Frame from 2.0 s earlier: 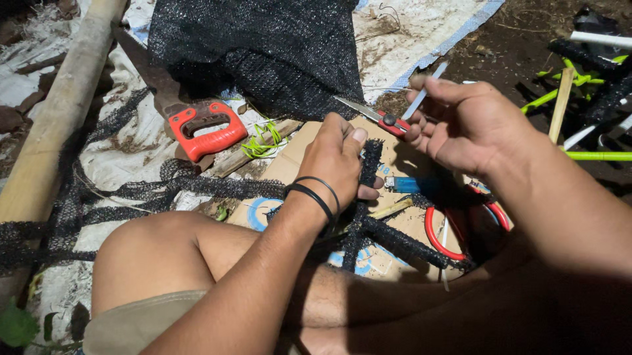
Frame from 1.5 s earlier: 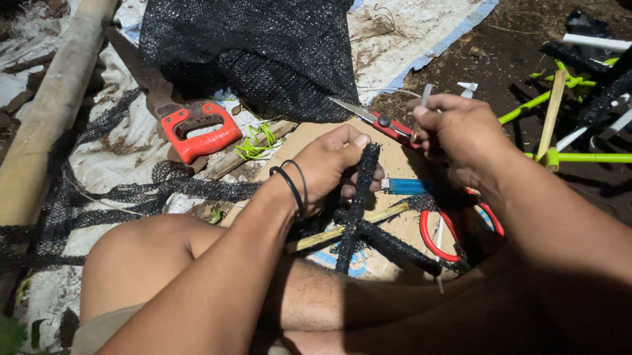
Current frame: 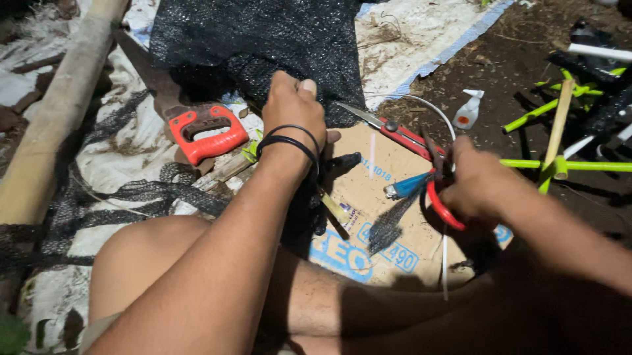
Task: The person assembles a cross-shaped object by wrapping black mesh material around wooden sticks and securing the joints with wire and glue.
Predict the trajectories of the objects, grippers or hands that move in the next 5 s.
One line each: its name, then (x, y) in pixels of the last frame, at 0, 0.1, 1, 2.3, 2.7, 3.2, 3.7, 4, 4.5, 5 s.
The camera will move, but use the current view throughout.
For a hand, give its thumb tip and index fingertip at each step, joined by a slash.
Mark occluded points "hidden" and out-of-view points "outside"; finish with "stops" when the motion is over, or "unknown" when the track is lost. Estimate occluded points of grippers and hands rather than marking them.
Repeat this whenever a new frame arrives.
red-handled scissors: (441, 187) (449, 181) (443, 162) (447, 177) (420, 197) (380, 187) (344, 166) (339, 159) (417, 124) (438, 189)
long black mesh strip: (188, 197) (190, 196) (177, 197) (179, 198) (179, 197) (176, 195) (179, 196) (177, 195) (174, 196) (316, 209)
left hand: (311, 81)/(306, 92) (311, 81)/(306, 91) (307, 85)/(311, 94) (307, 83)/(308, 95) (301, 87)/(313, 104) (288, 85)/(299, 98) (294, 87)/(304, 102) (294, 89)/(301, 104) (292, 76)/(306, 91) (299, 76)/(308, 81)
right hand: (447, 202)/(463, 156) (459, 191)/(475, 148) (425, 176)/(487, 127) (465, 136)/(394, 155) (437, 148)/(388, 211) (370, 130)/(339, 189) (320, 92)/(318, 161) (315, 97)/(308, 155) (382, 124)/(404, 126) (433, 157)/(458, 128)

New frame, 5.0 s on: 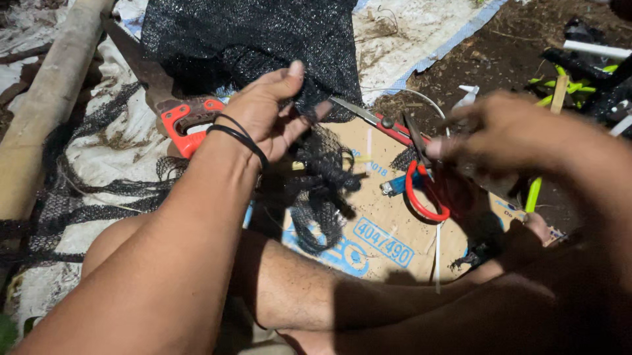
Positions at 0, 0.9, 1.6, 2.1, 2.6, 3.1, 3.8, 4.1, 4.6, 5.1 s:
mesh-wrapped wooden stick cross: (318, 170) (338, 140) (351, 119) (313, 102) (322, 101) (322, 93) (343, 111) (359, 115) (360, 104) (484, 27)
long black mesh strip: (314, 202) (391, 187) (380, 163) (344, 166) (388, 177) (388, 182) (356, 218) (356, 218) (356, 218) (361, 215)
left hand: (298, 65)/(307, 72) (287, 46)/(303, 48) (275, 19)/(291, 18) (203, 14)/(224, 15) (251, 38)/(261, 25) (214, 19)/(223, 20) (250, 16)/(261, 30) (297, 59)/(288, 55) (299, 74)/(306, 82) (359, 160)/(351, 156)
right hand: (432, 151)/(458, 122) (464, 77)/(477, 45) (381, 142)/(375, 88) (497, 75)/(495, 68) (415, 101)/(411, 90) (407, 129)/(441, 66) (358, 154)/(352, 149) (367, 145)/(361, 145) (399, 129)/(389, 81) (521, 46)/(510, 59)

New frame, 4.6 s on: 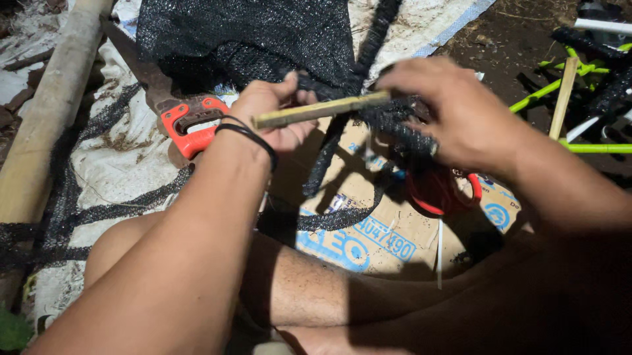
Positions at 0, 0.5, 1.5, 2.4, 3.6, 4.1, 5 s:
mesh-wrapped wooden stick cross: (354, 99) (479, 10) (417, 75) (344, 140) (406, 53) (401, 52) (406, 36)
long black mesh strip: (355, 215) (351, 212) (361, 207) (240, 86) hidden hidden hidden
left hand: (292, 70)/(299, 79) (357, 155)/(349, 151) (264, 85)/(270, 58) (251, 95)/(232, 81) outside outside outside
right hand: (393, 122)/(379, 73) (518, 29)/(508, 43) (449, 94)/(441, 82) (397, 168)/(368, 154) (473, 101)/(444, 49) (465, 78)/(450, 61) (450, 67)/(440, 44)

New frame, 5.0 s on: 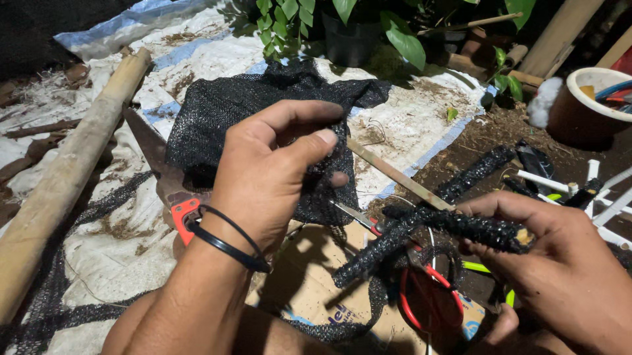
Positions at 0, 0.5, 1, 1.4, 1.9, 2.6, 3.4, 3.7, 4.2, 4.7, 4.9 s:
mesh-wrapped wooden stick cross: (427, 212) (425, 214) (428, 219) (431, 227) (446, 232) (455, 223) (452, 208) (451, 202) (472, 204) (504, 173) (508, 173)
long black mesh strip: (373, 291) (339, 244) (339, 241) (334, 243) (337, 240) (367, 237) (350, 229) (351, 235) (348, 248) (328, 263) (323, 263)
left hand: (327, 134)/(341, 113) (327, 142)/(338, 125) (332, 156)/(345, 126) (337, 174)/(352, 137) (344, 172)/(354, 156) (361, 143)/(365, 139) (359, 129)/(358, 137) (357, 131)/(355, 139) (348, 120)/(351, 141) (344, 138)/(338, 130) (341, 133)/(343, 112)
right hand: (464, 248)/(454, 226) (467, 250)/(458, 228) (476, 253)/(466, 232) (492, 258)/(471, 237) (486, 244)/(488, 253) (475, 253)/(478, 239) (478, 244)/(465, 249) (481, 241)/(482, 241) (512, 230)/(531, 251) (537, 212)/(529, 198) (540, 195)/(530, 187)

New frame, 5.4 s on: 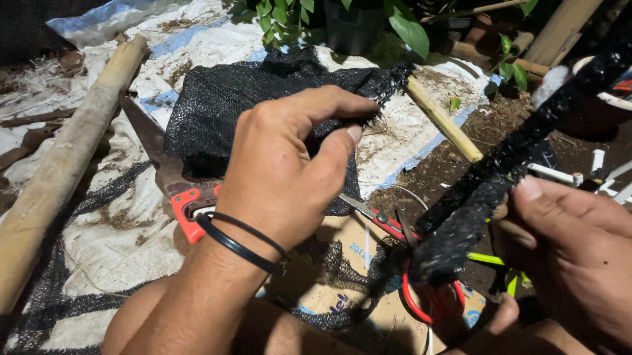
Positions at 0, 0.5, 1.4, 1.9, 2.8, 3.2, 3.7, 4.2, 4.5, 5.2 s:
mesh-wrapped wooden stick cross: (489, 177) (490, 178) (491, 183) (488, 182) (458, 194) (458, 199) (458, 213) (460, 177) (460, 180) (492, 137)
long black mesh strip: (336, 261) (338, 263) (358, 239) (350, 255) (342, 256) (349, 275) (373, 271) (376, 185) (384, 211) (356, 208)
left hand: (350, 129)/(366, 102) (348, 101)/(347, 112) (377, 111)/(375, 102) (384, 89)/(376, 95) (373, 121)/(370, 131) (365, 133)/(364, 147) (369, 147)/(365, 133) (373, 117)/(369, 114) (358, 137)/(356, 120) (352, 145)/(365, 96)
right hand: (535, 194)/(502, 216) (531, 185)/(497, 213) (527, 194)/(499, 214) (535, 202)/(504, 213) (482, 246)/(473, 205) (489, 231)/(482, 243) (488, 238)/(472, 249) (478, 203)/(486, 206) (483, 193)/(487, 192) (527, 169)/(546, 152)

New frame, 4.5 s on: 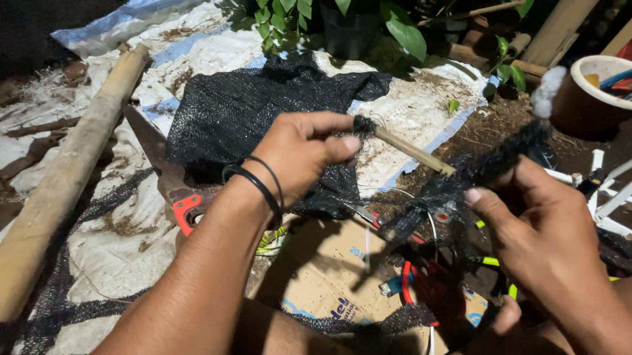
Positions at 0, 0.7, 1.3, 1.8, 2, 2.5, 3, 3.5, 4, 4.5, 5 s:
mesh-wrapped wooden stick cross: (454, 179) (485, 136) (469, 157) (466, 154) (470, 159) (459, 174) (445, 180) (456, 188) (484, 144) (473, 158) (470, 169)
long black mesh strip: (380, 212) (351, 209) (344, 224) (351, 229) (357, 225) (359, 226) (351, 248) (355, 218) (321, 233) (336, 252) (337, 248)
left hand: (352, 139)/(350, 122) (346, 147)/(358, 99) (381, 109)/(369, 64) (360, 101)/(357, 76) (367, 95)/(368, 89) (369, 97)/(372, 112) (363, 105)/(364, 123) (362, 128)/(364, 139) (377, 121)/(377, 115) (380, 116)/(385, 117) (365, 117)/(375, 120)
right hand: (478, 193)/(483, 191) (519, 168)/(537, 151) (488, 174)/(495, 182) (489, 181)/(490, 184) (490, 180)/(485, 189) (481, 200)/(492, 241) (467, 204)/(462, 209) (483, 206)/(476, 217) (522, 155)/(526, 154) (514, 162)/(510, 211) (487, 199)/(496, 229)

